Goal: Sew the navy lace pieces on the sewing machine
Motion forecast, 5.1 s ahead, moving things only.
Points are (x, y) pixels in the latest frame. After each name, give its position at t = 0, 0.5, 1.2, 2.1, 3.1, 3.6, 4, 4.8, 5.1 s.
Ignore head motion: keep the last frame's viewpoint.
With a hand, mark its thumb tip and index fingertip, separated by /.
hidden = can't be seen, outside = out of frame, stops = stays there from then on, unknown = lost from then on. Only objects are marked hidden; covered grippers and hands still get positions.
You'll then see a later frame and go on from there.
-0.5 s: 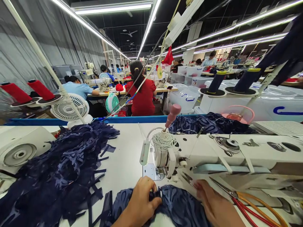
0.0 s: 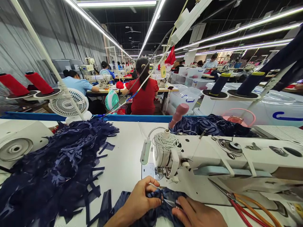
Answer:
navy lace two-cup garment piece: (159, 207) (159, 207) (155, 203) (154, 208) (156, 201) (157, 201) (158, 206) stops
left hand: (161, 205)/(159, 188) (161, 205)/(158, 182) (164, 220)/(165, 210) outside/(167, 215) (163, 209)/(165, 212) (158, 205)/(158, 203) (155, 192)/(158, 182) (156, 191)/(156, 195) (153, 188)/(156, 191)

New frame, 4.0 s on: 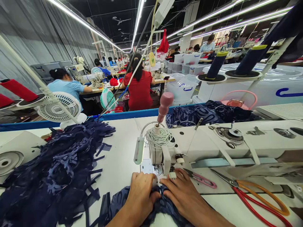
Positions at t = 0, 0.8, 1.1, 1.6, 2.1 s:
navy lace two-cup garment piece: (159, 203) (159, 202) (159, 201) (158, 200) (159, 195)
left hand: (155, 188)/(156, 178) (155, 188)/(156, 192) (152, 184)/(155, 187) (154, 183)/(158, 189) (158, 196)/(158, 190)
right hand: (167, 187)/(160, 181) (165, 189)/(164, 190) (166, 183)/(163, 187) (166, 190)/(160, 192) (164, 202)/(161, 187)

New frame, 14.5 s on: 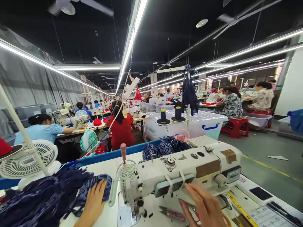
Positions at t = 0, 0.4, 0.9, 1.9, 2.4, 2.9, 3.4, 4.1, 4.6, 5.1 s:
left hand: (97, 195)/(104, 178) (101, 201)/(105, 185) (102, 202)/(105, 185) (101, 207)/(102, 190) unknown

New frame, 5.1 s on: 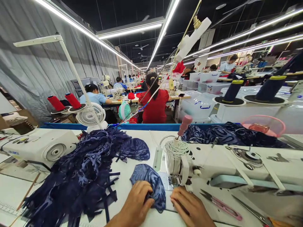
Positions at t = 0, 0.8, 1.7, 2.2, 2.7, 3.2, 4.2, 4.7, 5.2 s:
navy lace single cup piece: (148, 183) (147, 180) (151, 174) stops
left hand: (151, 196)/(154, 193) (160, 198)/(165, 191) (162, 187)/(170, 185) (160, 187)/(169, 189) (173, 195)/(171, 201) (168, 189)/(168, 196) (164, 186)/(165, 192) stops
right hand: (176, 199)/(170, 200) (179, 188)/(171, 189) (186, 192)/(181, 192) (200, 190)/(192, 193) (183, 198)/(174, 196) (175, 194)/(174, 199) (181, 201)/(171, 192) (183, 193)/(175, 189) (182, 196)/(171, 187)

